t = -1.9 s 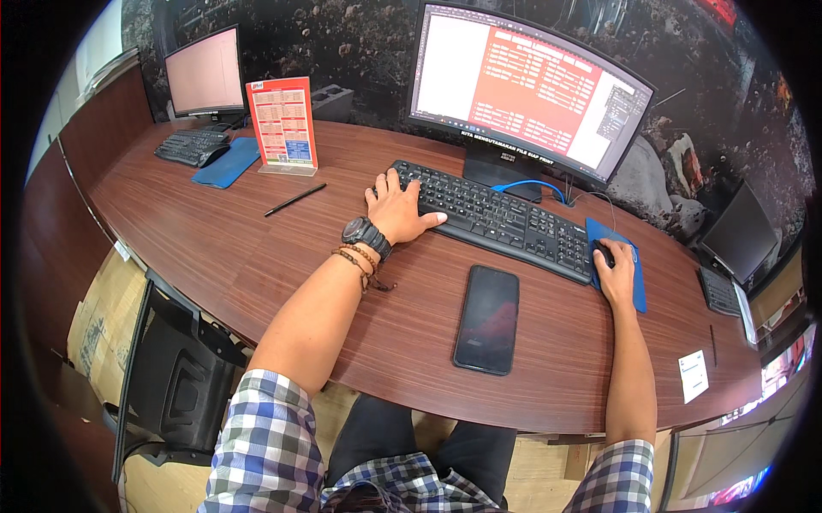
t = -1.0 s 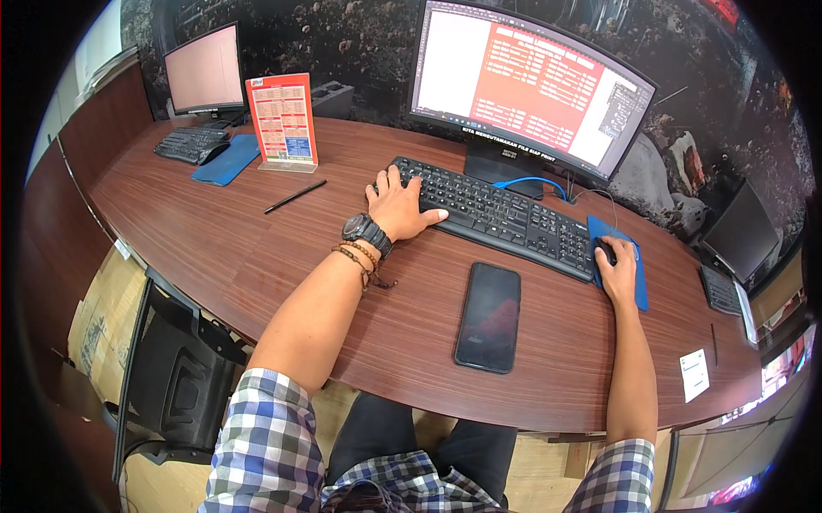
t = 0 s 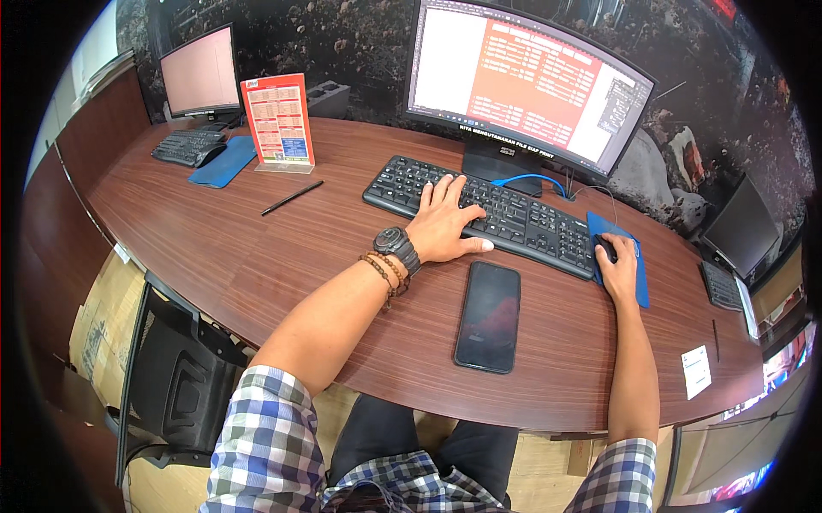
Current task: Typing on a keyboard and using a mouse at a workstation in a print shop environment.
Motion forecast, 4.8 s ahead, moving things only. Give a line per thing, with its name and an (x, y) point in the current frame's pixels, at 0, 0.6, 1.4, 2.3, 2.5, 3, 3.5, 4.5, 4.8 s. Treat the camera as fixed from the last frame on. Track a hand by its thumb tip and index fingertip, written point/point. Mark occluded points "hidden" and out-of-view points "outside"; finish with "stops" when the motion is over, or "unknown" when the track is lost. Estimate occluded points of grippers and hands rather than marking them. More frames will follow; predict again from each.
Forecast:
left hand: (487, 249)/(482, 214) (487, 250)/(481, 214) (489, 250)/(481, 214) (488, 251)/(482, 213) (488, 251)/(481, 213) (488, 251)/(482, 213) (449, 211)/(425, 176) (436, 213)/(401, 176) (431, 211)/(394, 174)

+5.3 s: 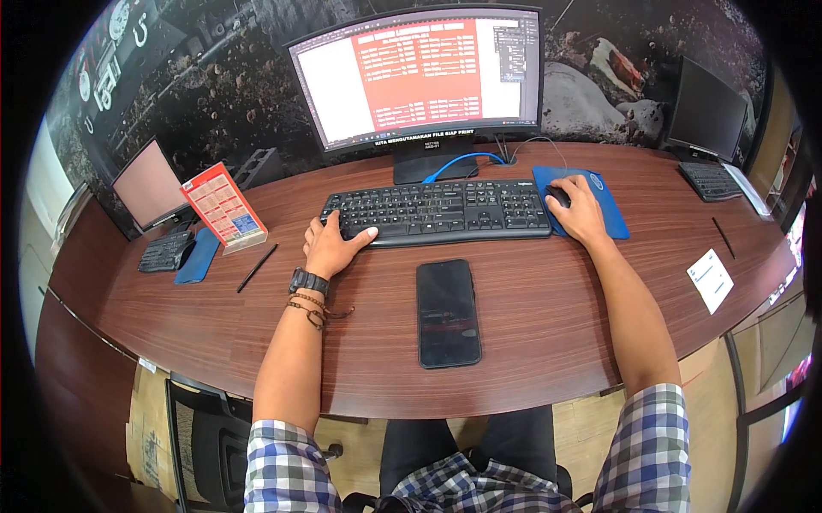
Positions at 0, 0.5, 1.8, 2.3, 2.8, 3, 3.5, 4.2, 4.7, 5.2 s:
left hand: (376, 234)/(334, 214) (378, 232)/(336, 214) (397, 230)/(375, 209) (406, 236)/(386, 208) (430, 245)/(419, 218) unknown

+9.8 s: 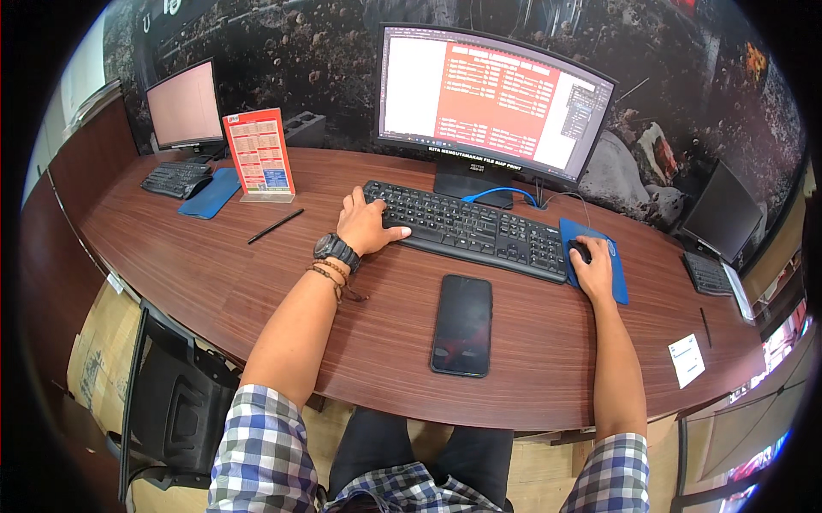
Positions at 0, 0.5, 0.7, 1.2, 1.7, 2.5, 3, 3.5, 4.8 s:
left hand: (406, 234)/(382, 207) (407, 237)/(397, 206) (408, 233)/(372, 193) (407, 234)/(371, 198) (407, 234)/(372, 198) (407, 233)/(371, 199) (407, 233)/(372, 199) (407, 233)/(372, 200) (407, 233)/(380, 198)

